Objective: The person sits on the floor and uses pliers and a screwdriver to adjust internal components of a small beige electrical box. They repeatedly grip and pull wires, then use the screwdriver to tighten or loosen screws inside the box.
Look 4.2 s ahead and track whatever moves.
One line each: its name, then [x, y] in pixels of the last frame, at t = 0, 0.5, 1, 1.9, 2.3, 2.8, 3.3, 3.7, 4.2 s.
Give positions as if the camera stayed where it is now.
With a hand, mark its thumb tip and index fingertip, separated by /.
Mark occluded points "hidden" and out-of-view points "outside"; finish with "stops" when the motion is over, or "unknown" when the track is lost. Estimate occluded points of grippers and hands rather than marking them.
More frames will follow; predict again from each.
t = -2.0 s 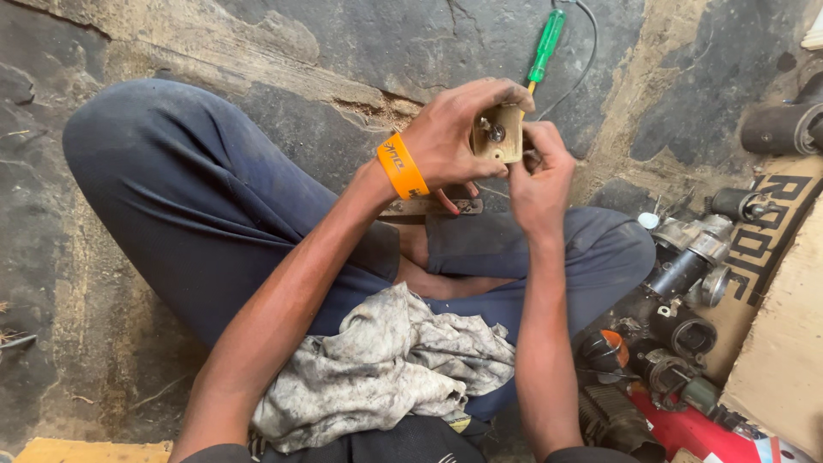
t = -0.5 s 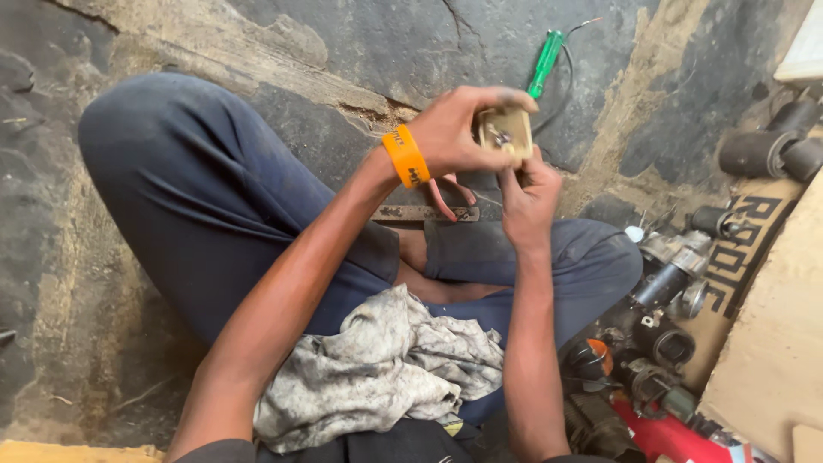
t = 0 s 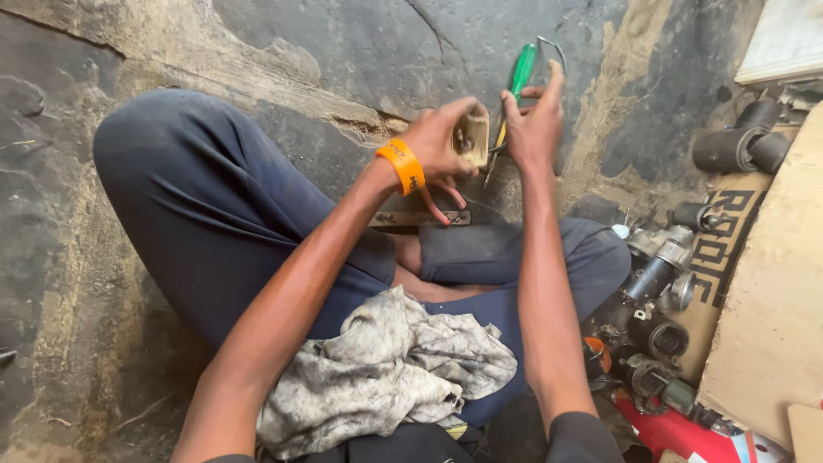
small beige electrical box: [472, 139] [462, 129] [461, 132] [472, 142] [478, 147] [474, 163] [470, 145] [479, 152] [486, 156]
green-handled screwdriver: [512, 103] [518, 102] [614, 140] [593, 160] [644, 196] [569, 181] [618, 204] [650, 238] [646, 224]
left hand: [476, 162]/[482, 116] [472, 148]/[466, 99] [467, 162]/[473, 112] [478, 157]/[466, 128] [478, 166]/[468, 138] [478, 175]/[473, 146] [474, 165]/[466, 140] [481, 173]/[476, 137] [485, 176]/[478, 145]
right hand: [511, 97]/[555, 63] [515, 74]/[536, 46] [660, 112]/[618, 141] [600, 126]/[584, 151] [674, 164]/[636, 196] [585, 158]/[569, 183] [609, 170]/[601, 182] [638, 215]/[624, 228] [655, 212]/[635, 225]

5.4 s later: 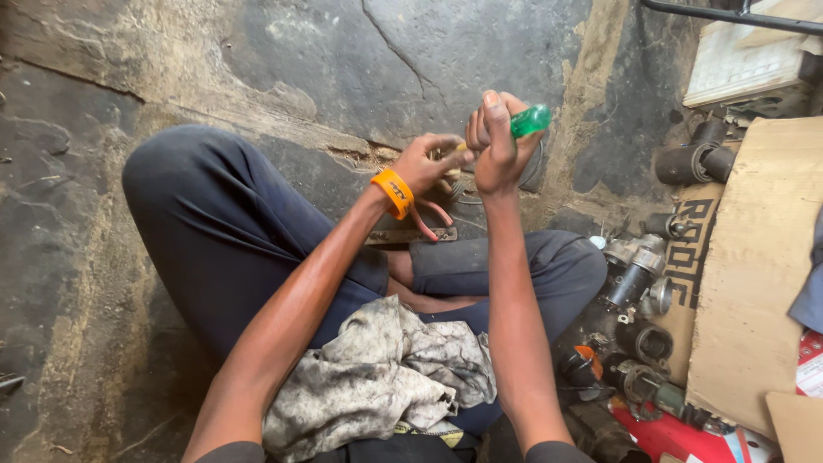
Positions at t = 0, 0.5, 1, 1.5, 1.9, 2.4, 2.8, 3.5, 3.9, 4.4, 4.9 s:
small beige electrical box: [450, 165] [436, 148] [440, 154] [440, 154] [437, 153] [438, 153] [439, 161] [441, 165] [445, 169] [448, 169] [450, 174]
green-handled screwdriver: [495, 134] [482, 101] [484, 112] [474, 117] [467, 112] [468, 113] [475, 125] [474, 117] [485, 134] [484, 133] [492, 145]
red-handled pliers: [427, 213] [427, 213] [427, 213] [427, 213] [427, 208] [546, 217] [798, 260] outside outside outside [819, 353]
left hand: [469, 156]/[466, 148] [448, 112]/[461, 128] [457, 135]/[456, 150] [455, 134]/[456, 149] [450, 131]/[452, 146] [449, 130]/[451, 146] [453, 140]/[450, 154] [459, 140]/[455, 154] [465, 151]/[461, 159] [469, 149]/[461, 161] [471, 159]/[460, 174]
right hand: [496, 98]/[494, 138] [478, 61]/[477, 99] [469, 79]/[473, 115] [437, 207]/[453, 183] [425, 217]/[438, 198] [515, 240]/[521, 232] [668, 179]/[669, 175] [700, 197]/[708, 165] [706, 213]/[718, 179] [744, 246]/[773, 212] [602, 212]/[599, 194]

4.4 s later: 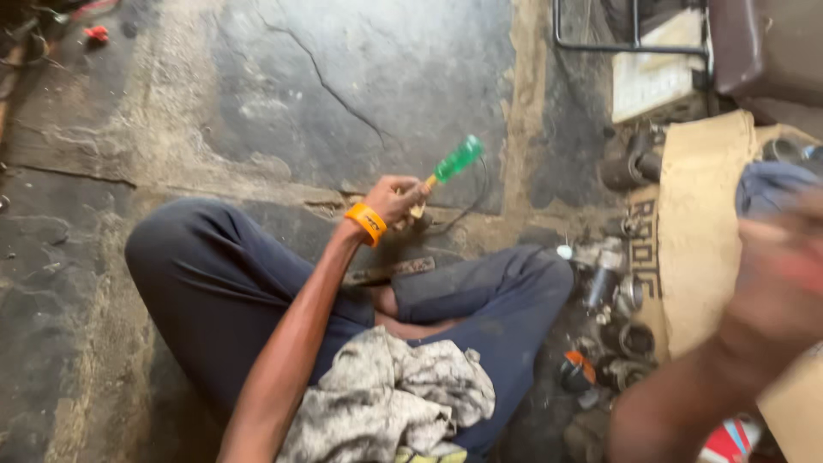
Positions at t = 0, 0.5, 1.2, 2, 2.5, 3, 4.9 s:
small beige electrical box: [415, 208] [418, 212] [407, 199] [404, 191] [418, 199] [422, 205] hidden
green-handled screwdriver: [442, 172] [451, 182] [447, 148] [478, 188] [479, 216] [468, 219] [423, 163]
red-handled pliers: [797, 264] [726, 313] [431, 183] [435, 190] [435, 190] [435, 190] hidden
left hand: [431, 188]/[427, 199] [434, 196]/[428, 211] [427, 176]/[428, 191] [416, 185]/[411, 180] [407, 182]/[423, 180] [419, 192]/[431, 186] [430, 204]/[425, 185]
right hand: [652, 236]/[664, 205] [546, 226]/[540, 211] [433, 188]/[441, 182] [500, 175]/[481, 179] [490, 180]/[475, 188] [477, 180]/[458, 189] [385, 188]/[390, 174]

